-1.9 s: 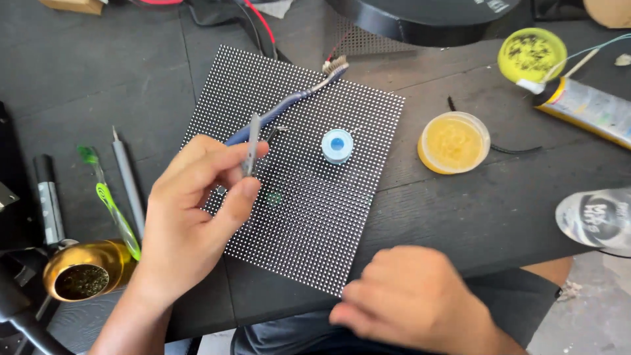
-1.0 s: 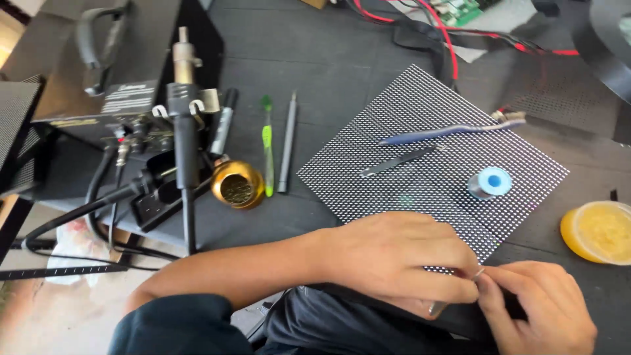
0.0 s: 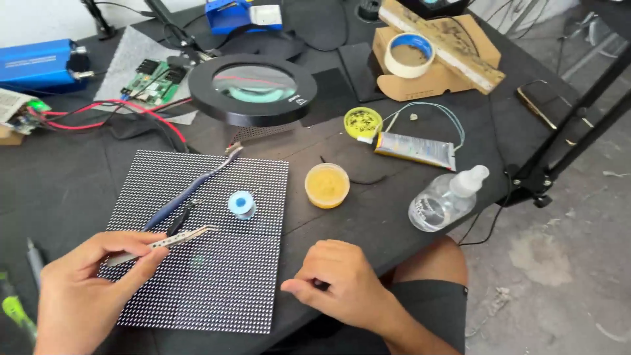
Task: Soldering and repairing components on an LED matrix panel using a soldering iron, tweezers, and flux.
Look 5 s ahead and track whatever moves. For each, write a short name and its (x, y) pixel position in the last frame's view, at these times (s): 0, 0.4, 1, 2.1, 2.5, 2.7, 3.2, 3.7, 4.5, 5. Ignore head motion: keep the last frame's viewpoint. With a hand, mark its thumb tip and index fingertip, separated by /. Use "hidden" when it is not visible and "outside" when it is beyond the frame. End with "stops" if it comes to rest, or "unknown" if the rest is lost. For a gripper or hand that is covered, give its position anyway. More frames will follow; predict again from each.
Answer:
silver perforated tweezers: (166, 244) (171, 242) (170, 239) (182, 268) stops
round tub of yellow flux: (326, 185) (326, 185) (326, 185) (326, 185) (319, 193) (309, 212) (309, 221) (311, 223) (310, 225) (307, 228)
blue toothbrush: (195, 184) (195, 184) (195, 184) (195, 184) (195, 184) (195, 184) (195, 184) (195, 184) (196, 190) (154, 194)
left hand: (160, 255)/(150, 253) (161, 254)/(158, 251) (171, 283)/(158, 289) (138, 310)/(103, 287) (152, 306)/(114, 277) (174, 263)/(148, 233) (284, 142)/(254, 133) (280, 140)/(267, 132) (194, 203)/(187, 198) (153, 211)/(135, 220)
right hand: (284, 286)/(302, 288) (283, 283)/(290, 287) (275, 285)/(279, 292) (303, 235)/(305, 224) (309, 212)/(324, 168) (307, 227)/(315, 179) (319, 245)/(321, 195) (322, 246)/(323, 201) (311, 250)/(308, 209) (304, 254)/(306, 212)

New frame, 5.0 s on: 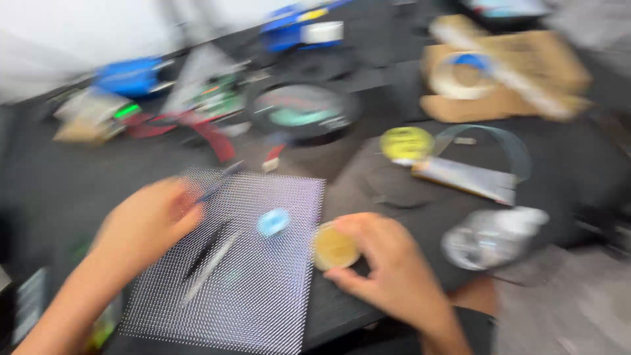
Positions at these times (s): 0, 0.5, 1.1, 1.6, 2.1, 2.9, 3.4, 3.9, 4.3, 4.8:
round tub of yellow flux: (335, 247) (338, 244) (347, 241) hidden hidden (359, 221) stops
blue toothbrush: (205, 195) (201, 206) (189, 220) (188, 224) (197, 225) (200, 230) stops
gold brass-wool tip cleaner: (69, 343) (69, 343) (69, 343) (69, 343) (69, 343) (85, 349) (123, 211) (124, 193) stops
square LED matrix panel: (229, 258) (229, 258) (229, 258) (229, 258) (250, 245) (158, 323) (192, 309) (224, 280) (238, 264) (249, 251)
left hand: (201, 212)/(186, 218) (183, 226)/(175, 212) (170, 249)/(151, 224) (150, 270)/(129, 254) (177, 280)/(142, 273) outside (91, 251)/(96, 201) (61, 282)/(74, 280) (50, 341)/(53, 339) (46, 350)/(62, 328)
right hand: (326, 274)/(332, 233) (337, 263)/(344, 219) (331, 268)/(331, 221) unknown

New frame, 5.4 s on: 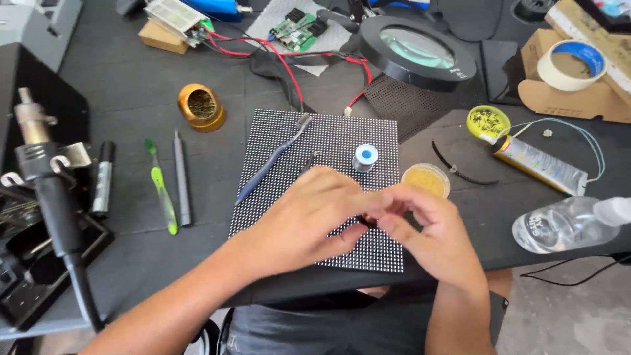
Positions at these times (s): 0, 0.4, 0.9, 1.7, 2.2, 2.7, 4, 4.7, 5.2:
small black spool of copper wire: (371, 219) (376, 207) (368, 205) (384, 204) (378, 204) (371, 205) (371, 209) (374, 211) (367, 206)
left hand: (362, 225)/(383, 198) (366, 236)/(364, 174) (357, 207)/(360, 192) (337, 182)/(339, 184) (356, 209)/(358, 180) (358, 213)/(361, 190) (351, 202)/(355, 187) (350, 198)/(360, 189) (354, 201)/(358, 199)
right hand: (380, 217)/(375, 206) (378, 224)/(386, 193) (367, 225)/(376, 205) (381, 214)/(386, 198) (377, 212)/(385, 202) (370, 219)/(374, 217) (369, 219)/(381, 201) (371, 217)/(373, 201) (366, 222)/(382, 200)

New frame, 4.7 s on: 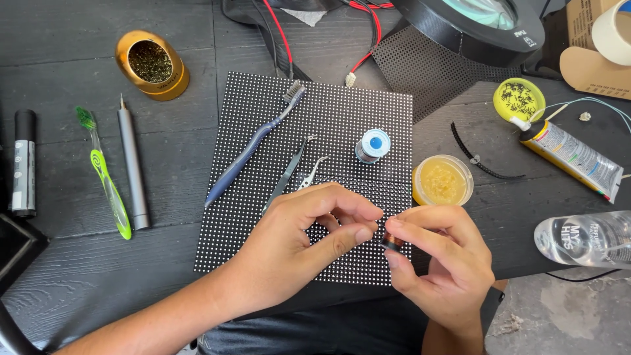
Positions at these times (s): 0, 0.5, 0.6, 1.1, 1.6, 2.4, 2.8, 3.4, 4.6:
small black spool of copper wire: (392, 239) (386, 237) (386, 239) (388, 240) (386, 237) (332, 290) (314, 278) (306, 271) (298, 259)
left hand: (367, 232)/(379, 216) (372, 236)/(377, 232) (372, 234)/(377, 233) (379, 244)/(381, 243) (383, 244)/(377, 247) outside outside (238, 314)/(233, 313) (257, 307)/(249, 313)
right hand: (388, 244)/(393, 227) (380, 249)/(406, 227) (376, 251)/(403, 235) (378, 251)/(397, 235) (374, 255)/(392, 239) (337, 313)/(343, 305) (310, 305)/(307, 302) (286, 287)/(285, 287) (303, 281)/(302, 271)

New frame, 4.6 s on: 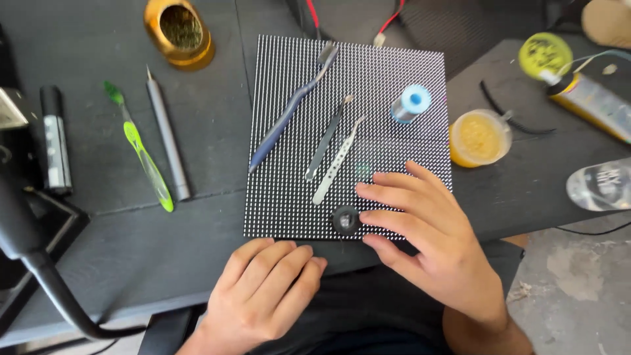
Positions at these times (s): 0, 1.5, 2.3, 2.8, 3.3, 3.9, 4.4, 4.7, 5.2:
blue solder spool: (411, 103) (342, 317) (385, 310) (429, 273) (434, 276) (403, 293) (387, 291) (405, 297) (436, 299)
black soldering iron: hidden outside outside outside hidden (197, 284) (225, 219) (245, 192) (245, 201)
left hand: (321, 260)/(314, 267) outside outside outside unknown
right hand: (364, 234)/(364, 222) outside outside (402, 344)/(397, 332) outside/(428, 326) (399, 335)/(391, 308) (389, 291)/(384, 271) (398, 286)/(393, 275) (435, 287)/(429, 269)

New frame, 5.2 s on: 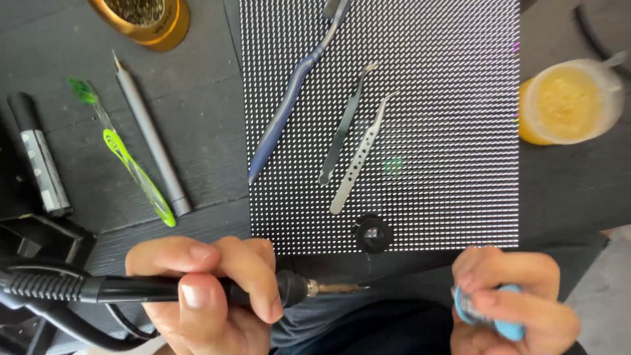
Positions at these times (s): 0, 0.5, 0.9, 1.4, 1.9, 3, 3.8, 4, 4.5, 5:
gold brass-wool tip cleaner: (143, 18) (143, 18) (143, 18) (143, 18) (129, 16) (187, 136) (191, 136) (194, 133) (219, 159) (199, 117)
blue solder spool: (490, 309) (443, 185) (439, 191) stops
black soldering iron: (212, 290) outside outside hidden hidden hidden outside outside outside hidden
left hand: (189, 284)/(203, 263) (195, 354)/(201, 310) outside/(219, 306) unknown
right hand: (497, 334)/(488, 301) (461, 247)/(462, 202) (476, 280)/(511, 209) unknown

